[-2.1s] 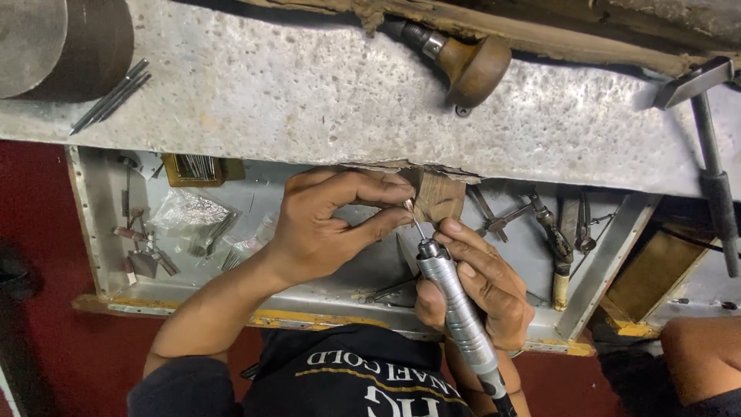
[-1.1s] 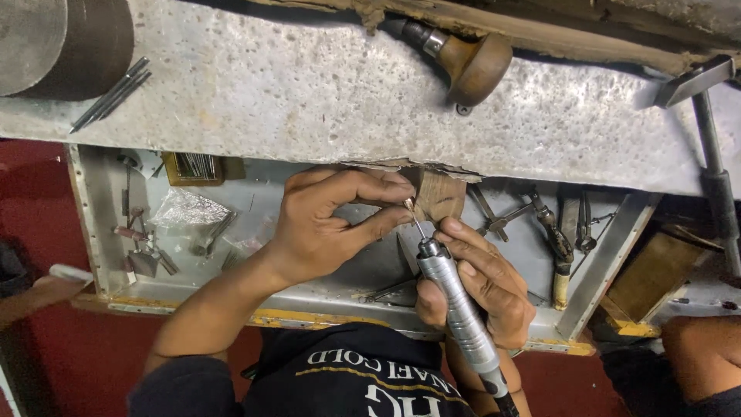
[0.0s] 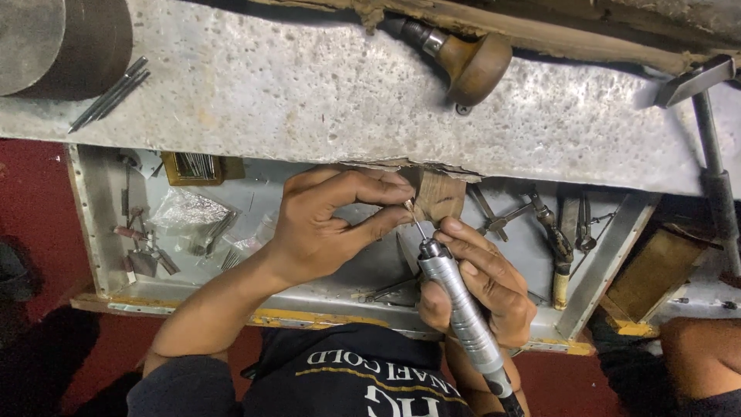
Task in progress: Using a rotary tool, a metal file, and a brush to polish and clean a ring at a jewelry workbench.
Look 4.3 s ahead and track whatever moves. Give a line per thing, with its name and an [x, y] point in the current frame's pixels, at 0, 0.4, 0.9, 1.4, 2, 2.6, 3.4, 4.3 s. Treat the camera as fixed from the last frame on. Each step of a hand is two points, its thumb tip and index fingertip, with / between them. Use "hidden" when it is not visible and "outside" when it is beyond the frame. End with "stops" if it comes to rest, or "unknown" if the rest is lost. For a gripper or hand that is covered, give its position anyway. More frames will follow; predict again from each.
gold ring: [409, 204] [408, 204] [408, 204] [409, 205] [410, 205] [444, 325] [461, 352] [417, 267]
silver rotary tool handpiece: [462, 310] [461, 311] [462, 311] [462, 311] [465, 311] [524, 367] [526, 381] [515, 367]
left hand: [412, 214]/[405, 195] [410, 214]/[405, 194] [410, 214]/[405, 194] [410, 214]/[405, 194] [413, 216]/[407, 193] [438, 346]/[442, 325] [452, 365]/[463, 354] [418, 286]/[414, 268]
right hand: [429, 295]/[466, 269] [430, 294]/[455, 264] [425, 296]/[456, 263] [428, 292]/[462, 264] [425, 301]/[456, 263] [451, 331]/[518, 359] [443, 335]/[518, 369] [461, 365]/[497, 328]

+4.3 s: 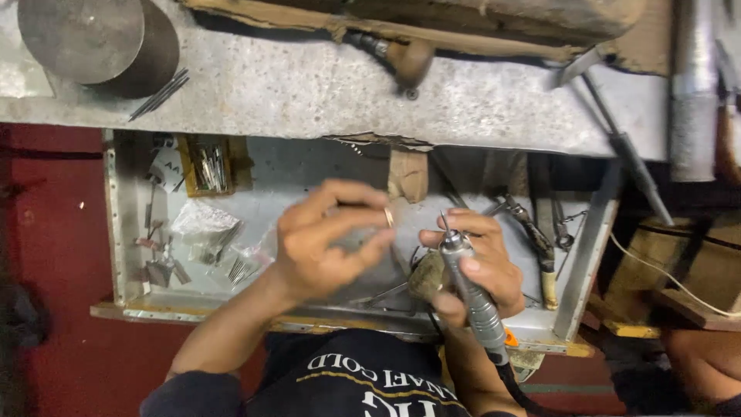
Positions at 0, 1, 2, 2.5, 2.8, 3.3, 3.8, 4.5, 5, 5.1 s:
gold ring: [389, 217] [387, 177] [393, 177] stops
silver rotary tool handpiece: [476, 298] [440, 269] [446, 267] stops
left hand: [390, 231]/[386, 219] [389, 187]/[386, 174] [396, 188]/[393, 177] [394, 187]/[391, 176] [392, 187]/[391, 176] [394, 187]/[390, 178] [394, 188]/[389, 177] stops
right hand: [433, 304]/[458, 264] [409, 260]/[435, 235] [420, 258]/[441, 235] stops

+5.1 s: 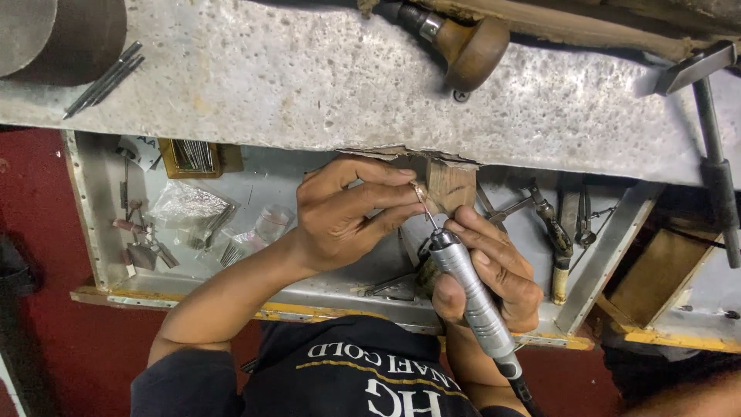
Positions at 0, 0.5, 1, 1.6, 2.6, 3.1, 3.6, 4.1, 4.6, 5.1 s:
gold ring: [419, 191] [418, 192] [418, 192] [419, 192] [460, 327] [458, 320] [450, 310] [461, 319] [450, 306] [450, 305]
silver rotary tool handpiece: [472, 297] [472, 298] [472, 298] [473, 298] [541, 359] [537, 352] [520, 352] [542, 336] [533, 337] [530, 333]
left hand: [419, 204]/[413, 185] [417, 203]/[416, 189] [415, 205]/[414, 191] [418, 205]/[414, 190] [455, 341]/[463, 336] [450, 329]/[459, 327] [448, 305]/[464, 298] [463, 322]/[453, 319] [454, 322]/[429, 289] [457, 319]/[431, 293]
right hand: [438, 289]/[468, 257] [436, 287]/[466, 258] [438, 290]/[472, 259] [439, 290]/[469, 260] [473, 328]/[537, 341] [459, 315]/[536, 336] [444, 315]/[514, 338] [481, 293]/[533, 304] [451, 310]/[527, 316] [450, 308]/[531, 311]

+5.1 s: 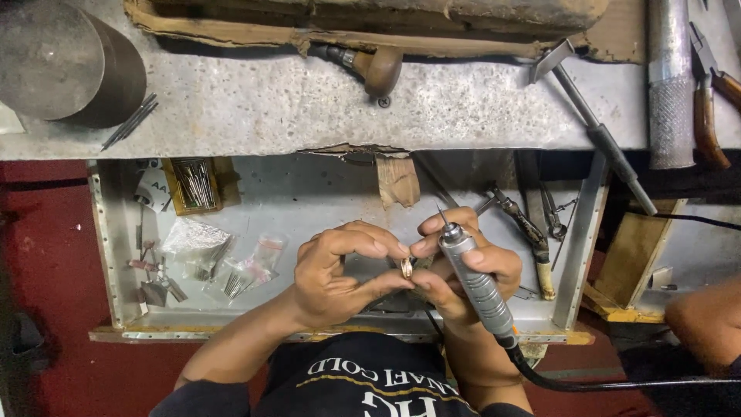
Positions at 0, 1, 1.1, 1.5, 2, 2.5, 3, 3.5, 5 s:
gold ring: [406, 266] [371, 188] [372, 189] [371, 177] [375, 183] stops
silver rotary tool handpiece: [477, 283] [454, 265] [455, 264] [449, 269] stops
left hand: [413, 277]/[384, 251] [372, 188]/[372, 173] [375, 192]/[373, 175] [365, 185]/[368, 164] [381, 190]/[372, 165] [378, 190]/[370, 168] stops
right hand: [414, 276]/[471, 260] [420, 269]/[430, 227] [425, 267]/[432, 226] [416, 274]/[426, 230] stops

